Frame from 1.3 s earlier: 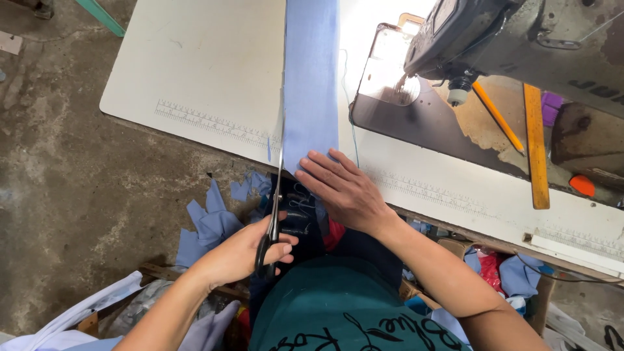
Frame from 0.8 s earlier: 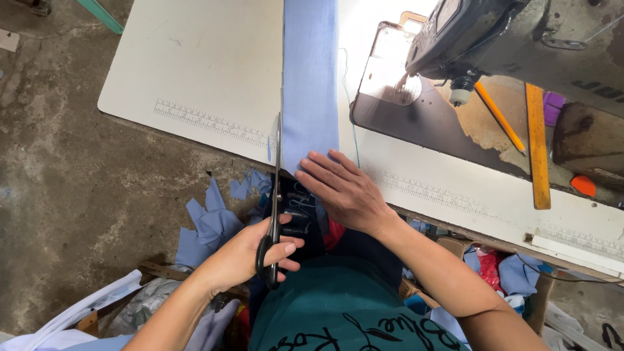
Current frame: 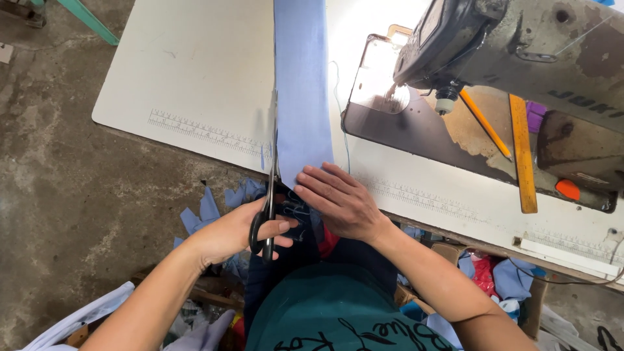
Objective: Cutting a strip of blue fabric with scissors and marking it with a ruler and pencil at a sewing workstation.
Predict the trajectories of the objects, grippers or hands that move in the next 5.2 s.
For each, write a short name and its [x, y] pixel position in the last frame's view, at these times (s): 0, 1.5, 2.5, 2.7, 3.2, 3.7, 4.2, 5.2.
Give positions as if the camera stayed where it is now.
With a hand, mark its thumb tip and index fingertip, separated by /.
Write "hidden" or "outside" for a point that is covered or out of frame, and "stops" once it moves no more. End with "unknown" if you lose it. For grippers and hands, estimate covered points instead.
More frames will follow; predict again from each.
black-handled scissors: [271, 185] [225, 212] [512, 183] stops
long blue fabric strip: [301, 83] [322, 70] [299, 109] [314, 118] [312, 111] [305, 101] [312, 137] [326, 170]
left hand: [292, 224]/[297, 204] [315, 257]/[288, 205] [335, 244]/[341, 222] [367, 248]/[382, 236] [352, 234]/[368, 227] [350, 233]/[363, 226] [366, 173]/[364, 137] [249, 30]/[237, 31]
right hand: [315, 197]/[293, 188] [390, 288]/[367, 266] [441, 184]/[448, 168] [412, 229]/[391, 214] [417, 205]/[419, 194] [574, 262]/[587, 258] [422, 270]/[412, 260] [435, 273]/[439, 258]

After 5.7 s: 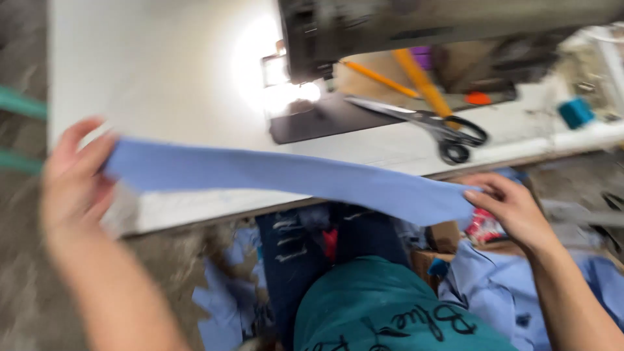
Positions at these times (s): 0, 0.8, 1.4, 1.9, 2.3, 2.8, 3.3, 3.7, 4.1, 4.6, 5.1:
long blue fabric strip: [288, 173] [224, 173] [202, 156] [185, 147] [195, 110] [178, 117] stops
yellow wooden ruler: [421, 82] [421, 82] [429, 79] [455, 57] [455, 57] [419, 72] [410, 77] [399, 151] [305, 247] [244, 249] [246, 237]
yellow pencil: [381, 79] [381, 79] [381, 79] [370, 81] [490, 125] [421, 115] [439, 101] [492, 173] [451, 216] [337, 193] [329, 195]
left hand: [110, 141]/[97, 127] [294, 164]/[296, 143] [325, 209]/[333, 171] [290, 157]/[265, 131] [284, 172]/[270, 132] [303, 269]/[314, 232] [297, 183]/[305, 173] [399, 340]/[392, 317] [360, 325]/[356, 325] [254, 247]/[249, 218] [259, 238]/[260, 212]
right hand: [465, 195]/[461, 186] [370, 147]/[365, 137] [446, 124]/[445, 115] [397, 97]/[391, 91] [480, 122]/[474, 114] [418, 108]/[427, 104] [439, 102]/[436, 96] [451, 166]/[443, 158] [401, 224]/[393, 223] [309, 174]/[308, 172] [308, 177]/[303, 178]

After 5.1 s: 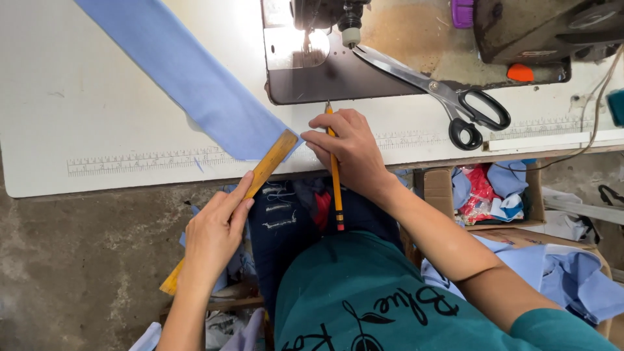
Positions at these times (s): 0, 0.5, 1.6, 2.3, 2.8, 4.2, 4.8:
yellow wooden ruler: [232, 210] [230, 206] [227, 199] [221, 197] [217, 194] [216, 195] [212, 197]
yellow pencil: [334, 166] [335, 167] [336, 166] [334, 166] [334, 167] [353, 183] [361, 157]
left hand: [248, 202]/[251, 174] [248, 202]/[251, 173] [249, 194]/[251, 169] [246, 194]/[251, 169] [242, 191]/[249, 166] [245, 194]/[251, 162] [245, 192]/[250, 159]
right hand: [312, 140]/[306, 140] [316, 138]/[307, 144] [319, 136]/[308, 142] [317, 136]/[308, 144] [317, 137]/[307, 144] [324, 144]/[314, 142] [322, 137]/[320, 136]

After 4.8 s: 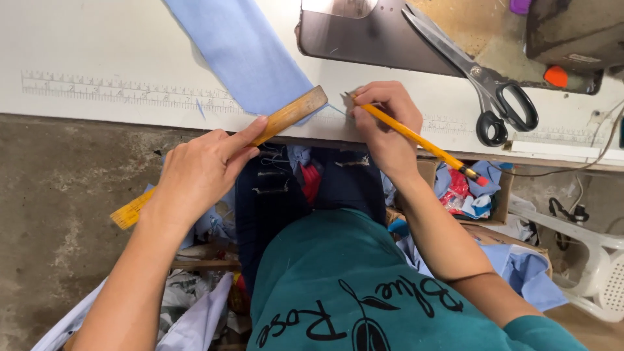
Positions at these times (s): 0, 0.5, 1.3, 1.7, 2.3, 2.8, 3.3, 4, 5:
long blue fabric strip: [222, 27] [212, 12] [218, 29] [221, 19] stops
yellow wooden ruler: [222, 154] [233, 137] [224, 149] [123, 113] [60, 93] [160, 85] [224, 184] [224, 157] [225, 156]
yellow pencil: [414, 137] [369, 158] [359, 162] [360, 159] [361, 172] [381, 136] [394, 140] [361, 144] [362, 148]
left hand: [252, 153]/[264, 117] [238, 151]/[246, 115] [206, 135]/[225, 107] [96, 93]/[54, 39] [28, 98]/outside [200, 157]/[209, 135] [260, 152]/[272, 126] [263, 131]/[279, 108] [279, 134]/[283, 109]
right hand: [359, 107]/[359, 105] [350, 106]/[337, 110] [341, 114]/[332, 113] [337, 112]/[333, 113] [332, 124]/[328, 119] [305, 110]/[303, 99] [340, 100]/[335, 88] [337, 108]/[331, 109] [345, 108]/[333, 112]

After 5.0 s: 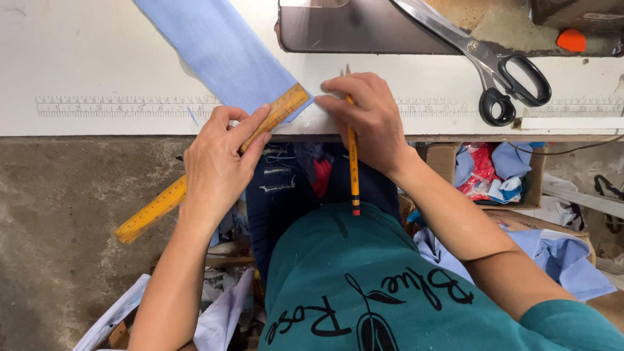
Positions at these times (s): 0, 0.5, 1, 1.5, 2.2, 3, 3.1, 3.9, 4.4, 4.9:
long blue fabric strip: [198, 25] [198, 25] [198, 25] [198, 25] [198, 25] [198, 25] [198, 25] [198, 36] [182, 12] outside
yellow wooden ruler: [215, 161] [216, 158] [215, 158] [216, 157] [213, 157] [209, 162] [209, 161] [200, 153] [158, 157] [197, 150]
yellow pencil: [352, 141] [353, 136] [353, 137] [366, 135] [373, 131] [370, 134] [375, 131] [372, 155] [358, 134] [379, 130]
left hand: [266, 134]/[268, 110] [270, 132]/[274, 108] [270, 130]/[273, 109] [268, 128]/[273, 106] [265, 126]/[273, 108] [264, 128]/[272, 108] [265, 129]/[272, 107] [253, 122]/[256, 93] [213, 115]/[207, 87] [255, 115]/[252, 89]
right hand: [331, 101]/[319, 107] [335, 95]/[318, 97] [333, 97]/[317, 100] [336, 88]/[327, 87] [305, 119]/[304, 119] [306, 121]/[302, 123] [309, 121]/[304, 125] [334, 102]/[317, 103] [326, 88]/[326, 93] [347, 85]/[356, 79]

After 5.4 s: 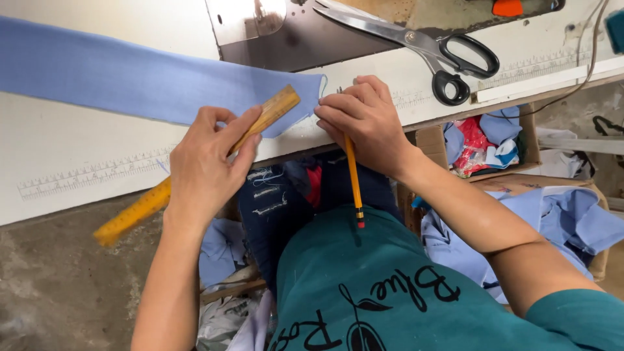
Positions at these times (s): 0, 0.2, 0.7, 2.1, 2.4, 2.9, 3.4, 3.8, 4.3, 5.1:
yellow wooden ruler: [199, 164] [207, 147] [213, 145] [213, 149] [213, 148] [213, 150] [206, 151] [205, 153] [210, 151] [212, 153]
yellow pencil: [351, 159] [351, 157] [351, 156] [352, 153] [352, 152] [353, 153] [390, 123] [360, 122] [405, 125] [379, 147]
left hand: [257, 137]/[258, 113] [266, 127]/[271, 106] [268, 124]/[275, 106] [269, 123]/[277, 108] [269, 123]/[278, 108] [266, 125]/[277, 107] [262, 120]/[274, 100] [259, 120]/[274, 99] [265, 118]/[275, 95] [264, 117]/[275, 100]
right hand: [315, 117]/[317, 113] [319, 117]/[318, 113] [321, 115]/[317, 110] [320, 113]/[316, 110] [321, 114]/[316, 110] [320, 112]/[316, 110] [338, 85]/[325, 85] [298, 109]/[297, 109] [345, 98]/[346, 95] [334, 116]/[330, 113]

